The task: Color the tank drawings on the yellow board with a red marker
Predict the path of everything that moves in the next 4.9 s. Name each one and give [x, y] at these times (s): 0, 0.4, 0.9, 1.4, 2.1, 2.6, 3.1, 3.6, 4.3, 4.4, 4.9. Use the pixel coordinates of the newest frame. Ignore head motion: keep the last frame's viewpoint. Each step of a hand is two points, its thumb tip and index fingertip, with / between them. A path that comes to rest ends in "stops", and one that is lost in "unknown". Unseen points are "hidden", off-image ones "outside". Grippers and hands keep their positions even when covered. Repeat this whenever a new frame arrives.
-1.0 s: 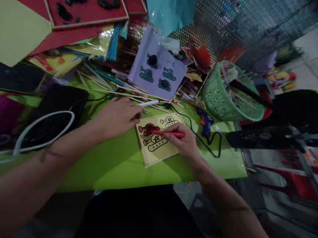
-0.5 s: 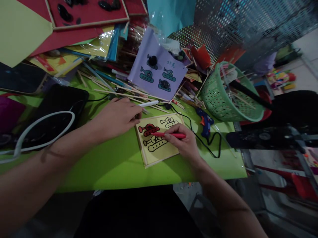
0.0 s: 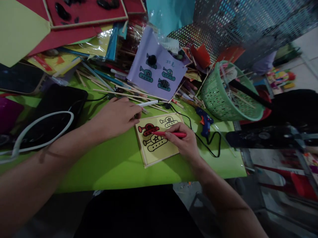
red marker: [169, 134] [168, 133] [168, 133] [169, 134] [183, 127] [206, 125] [204, 125] [207, 125] [203, 124] [204, 124] [199, 121]
left hand: [136, 119]/[136, 120] [136, 120]/[136, 119] [135, 119]/[136, 119] [135, 119]/[136, 120] [136, 121]/[134, 121] [135, 117]/[132, 120] [132, 114]/[132, 116] [131, 117]/[129, 120] stops
right hand: [162, 133]/[166, 134] [161, 133]/[164, 133] [160, 133]/[165, 133] [162, 133]/[166, 134] [181, 123]/[182, 127] [210, 120]/[204, 125] [206, 122]/[204, 125] [209, 119]/[204, 123] [205, 119]/[203, 124] [205, 119]/[203, 124] [201, 116]/[198, 118]

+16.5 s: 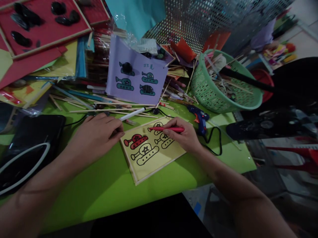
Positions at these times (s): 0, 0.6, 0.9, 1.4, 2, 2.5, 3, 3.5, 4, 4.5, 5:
red marker: [168, 129] [168, 129] [167, 129] [167, 129] [167, 130] [168, 130] [169, 130] [168, 129] [168, 130] [170, 129] [174, 125]
right hand: [160, 130]/[163, 129] [160, 130]/[163, 129] [159, 130]/[163, 129] [159, 130]/[163, 129] [159, 131]/[162, 130] [160, 131]/[164, 131] [160, 130]/[165, 132] [159, 130]/[164, 130] [159, 130]/[164, 130] [161, 129]/[167, 129] [169, 124]/[173, 125]

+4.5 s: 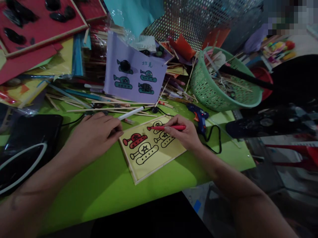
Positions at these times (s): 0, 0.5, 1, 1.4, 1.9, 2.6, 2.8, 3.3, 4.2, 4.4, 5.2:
red marker: [169, 128] [174, 124] [174, 125] [172, 126] [172, 126] [173, 124] [173, 125] [173, 123] [177, 123] [176, 123] [178, 120]
right hand: [161, 128]/[166, 128] [168, 122]/[172, 124] [166, 123]/[172, 125] [164, 125]/[169, 126] [163, 124]/[168, 126] [166, 123]/[169, 125] [164, 123]/[169, 125] [168, 122]/[171, 124] [171, 121]/[176, 123] [170, 121]/[174, 123] [171, 121]/[176, 120]

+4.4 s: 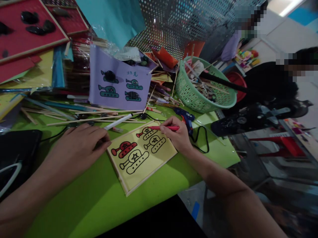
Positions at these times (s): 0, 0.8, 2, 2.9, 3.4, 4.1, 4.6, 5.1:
right hand: [159, 127]/[163, 128] [159, 127]/[164, 125] [156, 123]/[159, 123] [157, 125]/[160, 125] [157, 126]/[160, 126] [156, 124]/[159, 124] stops

